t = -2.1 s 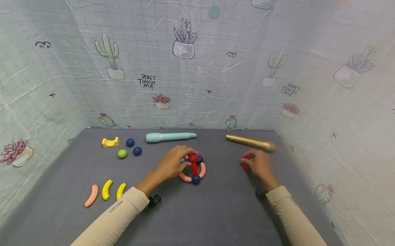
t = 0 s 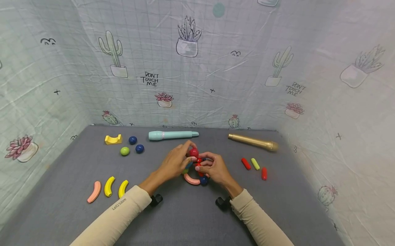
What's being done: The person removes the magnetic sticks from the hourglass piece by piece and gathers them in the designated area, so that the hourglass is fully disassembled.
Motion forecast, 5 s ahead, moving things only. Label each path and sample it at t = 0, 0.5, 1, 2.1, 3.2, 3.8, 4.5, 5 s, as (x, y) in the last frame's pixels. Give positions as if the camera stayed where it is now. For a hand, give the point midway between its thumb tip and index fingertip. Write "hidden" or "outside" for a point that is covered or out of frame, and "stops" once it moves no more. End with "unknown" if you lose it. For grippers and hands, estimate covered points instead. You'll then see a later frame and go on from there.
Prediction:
red magnetic ball: (193, 152) (159, 143) (117, 144) (115, 148) stops
short red magnetic stick: (200, 169) (201, 168) (200, 168) (200, 169) (235, 163) (240, 162) (244, 166) (244, 166)
short red magnetic stick: hidden hidden hidden (200, 159) (200, 159) (200, 159) (203, 154) (225, 155)
left hand: (195, 154) (159, 144) (116, 145) (165, 160) (186, 169) stops
right hand: (194, 163) (195, 163) (194, 163) (198, 173) (234, 166) (231, 162) (200, 158) (223, 158)

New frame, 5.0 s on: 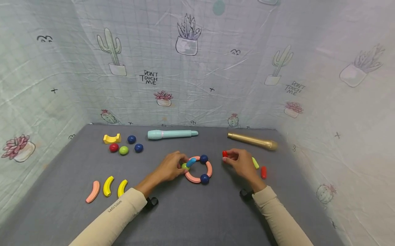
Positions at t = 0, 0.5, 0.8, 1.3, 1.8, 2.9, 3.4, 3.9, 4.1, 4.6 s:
short red magnetic stick: (225, 154) (237, 161) (238, 162) stops
short light blue magnetic stick: (191, 162) (191, 162) (191, 162) (192, 161) (226, 163) (236, 164) stops
curved pink magnetic stick: (192, 178) (192, 178) (192, 178) (192, 178) (192, 178) (190, 177) (191, 180) (192, 182) (186, 180) (141, 182)
lime green magnetic ball: (185, 166) (185, 166) (185, 166) (185, 166) (185, 166) (186, 167) (185, 162) (185, 159) stops
left hand: (187, 167) (187, 168) (187, 168) (187, 168) (187, 168) (187, 167) (189, 167) (194, 181) (188, 181) (146, 183)
right hand: (223, 157) (233, 161) (207, 160) (190, 159) (223, 158) (188, 180) (195, 177) (201, 180) (199, 179) (204, 170)

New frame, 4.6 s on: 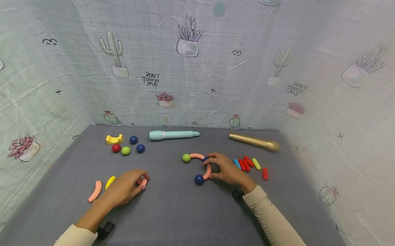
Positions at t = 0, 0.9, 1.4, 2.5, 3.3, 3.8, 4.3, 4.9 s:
curved pink magnetic stick: (142, 182) (120, 192) stops
dark blue magnetic ball: (199, 180) (182, 176) (175, 172) (151, 149) stops
curved pink magnetic stick: (209, 172) (194, 180) (188, 181) (185, 180) (171, 182) (133, 186) (128, 192) (128, 192)
dark blue magnetic ball: (206, 160) (205, 173) (201, 177) (198, 178) (193, 180) (193, 180) (180, 178) (170, 161)
curved pink magnetic stick: (197, 156) (201, 160) (203, 162) (203, 169) (203, 173) (203, 172) (193, 181) (189, 181)
lime green magnetic ball: (186, 158) (195, 155) (199, 157) (200, 159) (202, 160) (201, 161) (202, 171) (201, 176)
left hand: (147, 183) (180, 178) (178, 174) (173, 164) (173, 183) (138, 187) (178, 182) (173, 164)
right hand: (205, 171) (198, 178) (195, 181) (198, 179) (196, 177) (199, 173) (197, 176) (195, 179)

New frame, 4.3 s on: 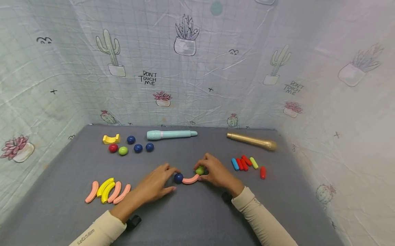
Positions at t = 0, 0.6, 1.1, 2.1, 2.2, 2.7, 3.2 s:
dark blue magnetic ball: (178, 178) (168, 161) (159, 144) stops
curved pink magnetic stick: (191, 180) (187, 181) (183, 184) (174, 184) (166, 184) (141, 182) (135, 184)
lime green magnetic ball: (200, 170) (199, 175) (195, 179) (200, 173) (206, 170) (231, 166) (224, 163)
left hand: (176, 182) (171, 164) (160, 146) (175, 186) (169, 184) (145, 183) (139, 186)
right hand: (195, 176) (193, 178) (192, 182) (197, 175) (204, 173) (229, 167) (222, 164)

